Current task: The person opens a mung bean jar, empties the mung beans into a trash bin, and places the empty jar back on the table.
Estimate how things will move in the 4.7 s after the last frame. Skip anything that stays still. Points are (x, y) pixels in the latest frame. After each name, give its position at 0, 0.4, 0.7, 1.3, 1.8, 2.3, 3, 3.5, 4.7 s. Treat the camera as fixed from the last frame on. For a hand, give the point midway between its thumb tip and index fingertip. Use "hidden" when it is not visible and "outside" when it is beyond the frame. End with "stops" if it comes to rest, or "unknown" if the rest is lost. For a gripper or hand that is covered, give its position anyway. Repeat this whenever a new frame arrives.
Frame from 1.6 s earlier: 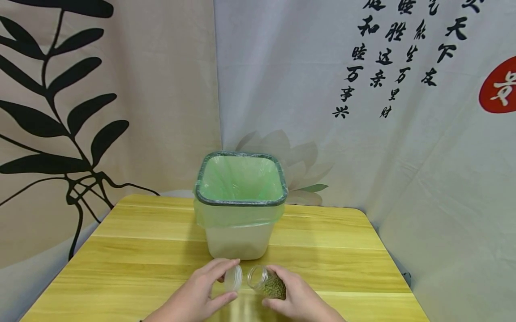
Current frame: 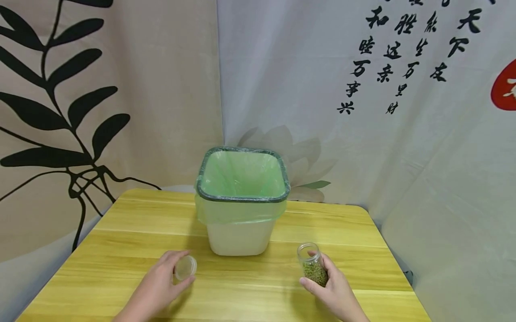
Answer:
translucent round jar lid: (185, 267) (177, 268) (172, 268) (169, 269) (169, 270) (170, 269) (170, 270) (169, 271) (166, 273)
left hand: (189, 265) (181, 265) (175, 267) (172, 269) (173, 269) (174, 270) (174, 270) (171, 271) (170, 263)

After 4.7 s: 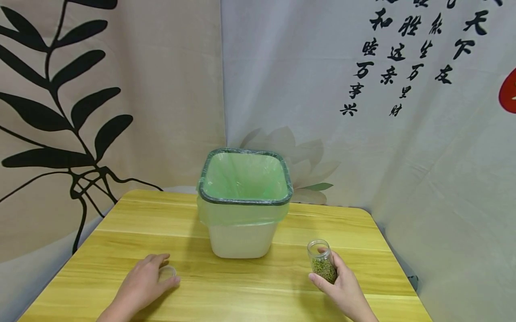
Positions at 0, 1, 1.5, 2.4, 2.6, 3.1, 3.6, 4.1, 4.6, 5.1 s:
clear mung bean jar: (322, 263) (326, 260) (330, 255) (341, 220) (340, 211) (334, 184) (314, 163) (297, 152) (290, 151) (286, 151)
left hand: (172, 265) (182, 254) (186, 239) (203, 201) (208, 199) stops
right hand: (308, 260) (312, 258) (316, 252) (329, 218) (328, 211) (324, 184) (307, 165) (293, 154) (286, 153) (282, 152)

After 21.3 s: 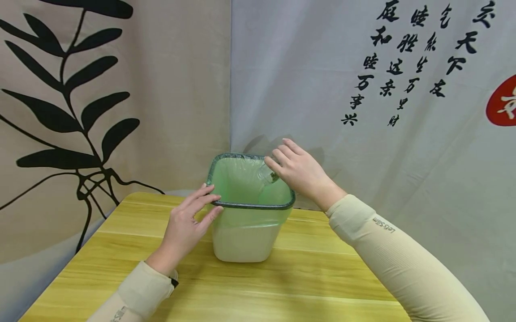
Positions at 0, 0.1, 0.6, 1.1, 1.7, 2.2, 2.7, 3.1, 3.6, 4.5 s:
clear mung bean jar: (272, 170) (272, 170) (274, 171) (276, 173) (276, 174) (274, 174) (273, 173) (272, 169) (272, 164) (285, 152)

